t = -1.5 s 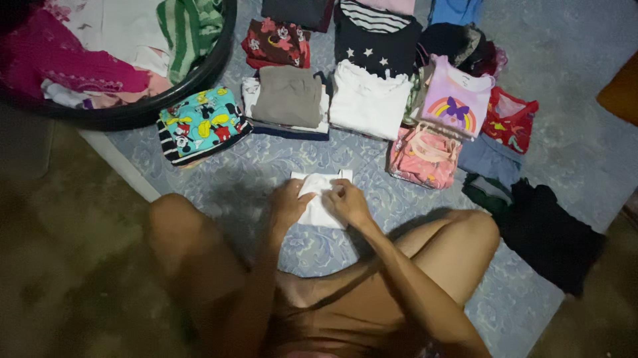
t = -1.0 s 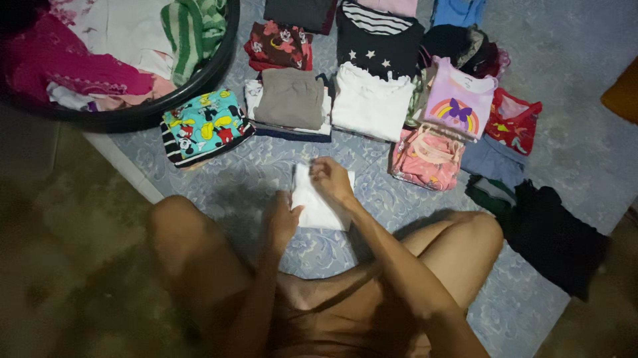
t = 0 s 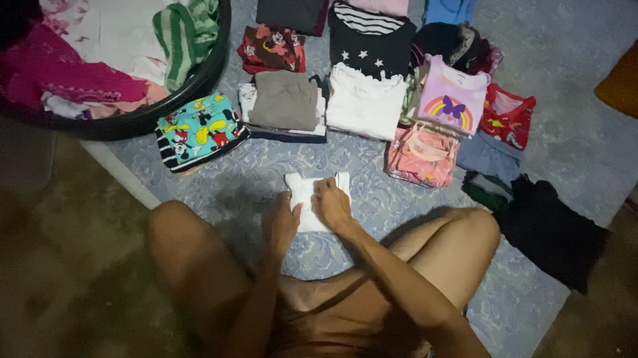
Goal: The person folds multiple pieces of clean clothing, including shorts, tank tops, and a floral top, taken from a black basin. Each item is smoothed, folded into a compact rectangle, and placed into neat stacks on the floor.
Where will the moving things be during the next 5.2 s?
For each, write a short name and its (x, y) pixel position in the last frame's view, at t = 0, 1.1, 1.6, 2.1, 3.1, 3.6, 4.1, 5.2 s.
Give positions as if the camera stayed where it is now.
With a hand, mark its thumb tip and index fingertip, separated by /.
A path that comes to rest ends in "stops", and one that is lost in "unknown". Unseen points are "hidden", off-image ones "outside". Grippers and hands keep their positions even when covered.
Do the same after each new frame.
white tank top: (316, 202) (334, 183) (371, 94) (367, 101) stops
white tank top: (118, 32) (118, 32) (118, 32) (118, 32) (104, 9) (106, 9) outside (307, 204)
left hand: (301, 207)/(289, 198) (319, 179)/(307, 177) (355, 91)/(342, 80) (338, 107)/(335, 94) (174, 54)/(167, 59) (176, 62)/(176, 65) outside (221, 146)/(216, 145)
right hand: (316, 199)/(319, 189) (349, 189)/(355, 183) (386, 117)/(396, 112) (387, 121)/(396, 105) (271, 135)/(268, 132) (233, 112)/(231, 114) (220, 88)/(221, 77) (387, 191)/(394, 185)

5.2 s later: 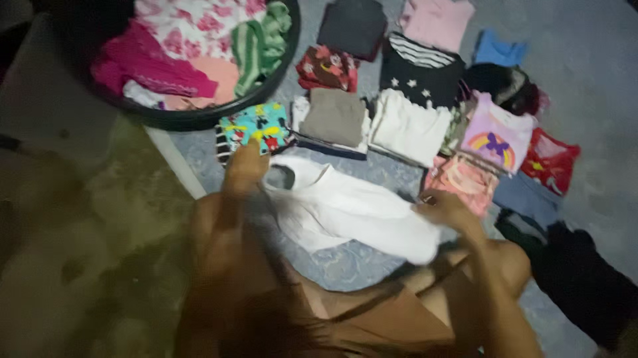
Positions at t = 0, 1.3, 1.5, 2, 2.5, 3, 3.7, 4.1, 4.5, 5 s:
white tank top: (344, 211) (393, 174) (390, 170) (393, 213) (358, 212) (353, 207) (351, 202) (357, 199) (360, 202) (362, 196)
left hand: (266, 145)/(260, 144) (317, 134)/(306, 146) (322, 137)/(312, 142) (297, 178)/(287, 182) (313, 147)/(308, 148) (286, 213)/(271, 204) (305, 229)/(297, 225) (329, 236)/(323, 234) (335, 227)/(330, 229) (337, 222)/(326, 219)
right hand: (416, 209)/(424, 205) (478, 158)/(477, 159) (480, 145)/(466, 148) (504, 190)/(503, 188) (435, 157)/(435, 150) (399, 258)/(406, 256) (414, 267)/(423, 251) (421, 253)/(421, 238) (414, 261)/(416, 242) (423, 247)/(423, 231)

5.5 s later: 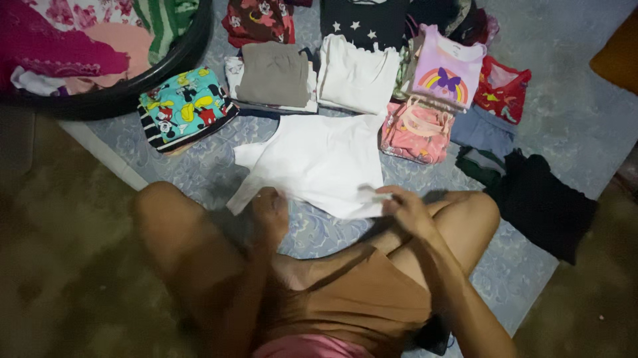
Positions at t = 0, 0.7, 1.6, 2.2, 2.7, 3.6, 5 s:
white tank top: (317, 164) (344, 149) (297, 114) (316, 182) stops
left hand: (282, 195)/(278, 195) (254, 166)/(247, 154) (215, 67)/(207, 59) (279, 227)/(282, 218) (277, 225)/(277, 224) (251, 212)/(246, 204) (277, 151)/(278, 143)
right hand: (389, 202)/(381, 191) (434, 158)/(433, 125) (468, 48)/(475, 43) (390, 233)/(387, 226) (395, 233)/(387, 225) (370, 208)/(366, 196) (361, 145)/(364, 137)

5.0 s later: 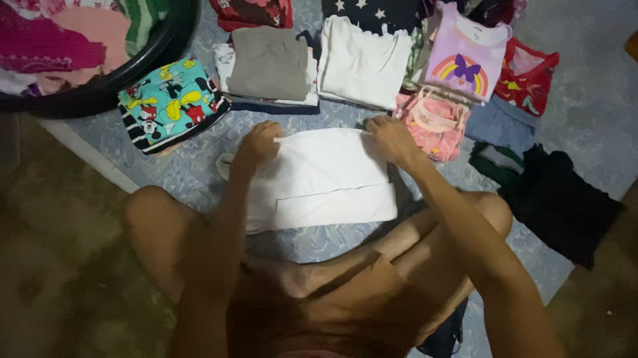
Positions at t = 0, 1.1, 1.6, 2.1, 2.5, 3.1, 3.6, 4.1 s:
white tank top: (317, 180) (316, 192) (305, 194) (302, 196) (287, 198) stops
left hand: (277, 144)/(278, 136) (295, 198)/(295, 191) (393, 219)/(390, 207) (376, 216)/(382, 197) (314, 225)/(307, 201) (316, 200)/(306, 189) (344, 233)/(349, 209) (345, 225)/(345, 212)
right hand: (369, 138)/(372, 129) (385, 185)/(390, 177) (377, 173)/(385, 173) (371, 169)/(381, 160) (312, 172)/(316, 158) (328, 172)/(330, 164) (338, 165)/(337, 162) (337, 164)/(343, 160)

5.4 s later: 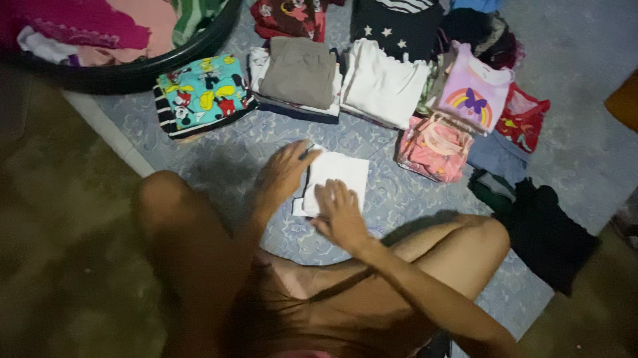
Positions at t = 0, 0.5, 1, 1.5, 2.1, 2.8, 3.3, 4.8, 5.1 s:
white tank top: (332, 182) (335, 185) (323, 181) (327, 183) (404, 72) (391, 77) (398, 83) stops
pink dress with floral skirt: (148, 20) (148, 20) (148, 20) (148, 20) (148, 20) (148, 20) (148, 20) outside (396, 45)
left hand: (298, 167)/(314, 154) (304, 159)/(303, 156) (297, 172)/(289, 171) (314, 181)/(297, 178) (381, 69)/(359, 55) (388, 84)/(381, 59) (344, 98)/(340, 89) unknown
right hand: (315, 222)/(321, 190) (358, 182)/(351, 177) (351, 185)/(358, 179) (333, 193)/(348, 187) (409, 94)/(422, 90) (391, 84)/(400, 67) (349, 106)/(348, 91) outside outside

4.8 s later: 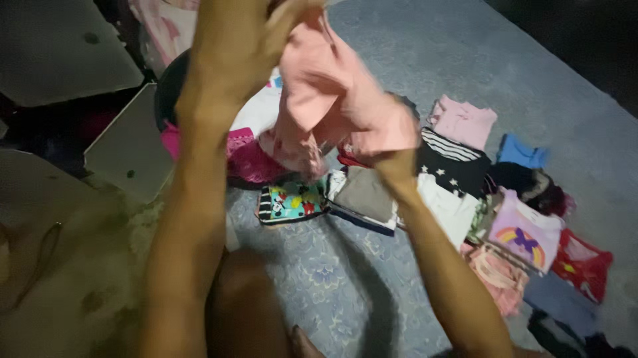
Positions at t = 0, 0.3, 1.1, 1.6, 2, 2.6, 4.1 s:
pink dress with floral skirt: (329, 99) (398, 186) (529, 262) (356, 278) (353, 276) (359, 278) (352, 293)
left hand: (307, 15)/(304, 7) (381, 123)/(382, 105) (495, 148)/(505, 139) (282, 261)/(294, 256) (284, 291)/(294, 287) (293, 293)/(300, 288) (302, 256)/(305, 252)
right hand: (370, 128)/(375, 101) (538, 158)/(511, 152) (601, 315)/(624, 304) (338, 341)/(339, 333) outside/(415, 338) outside/(450, 355) (407, 309)/(407, 294)

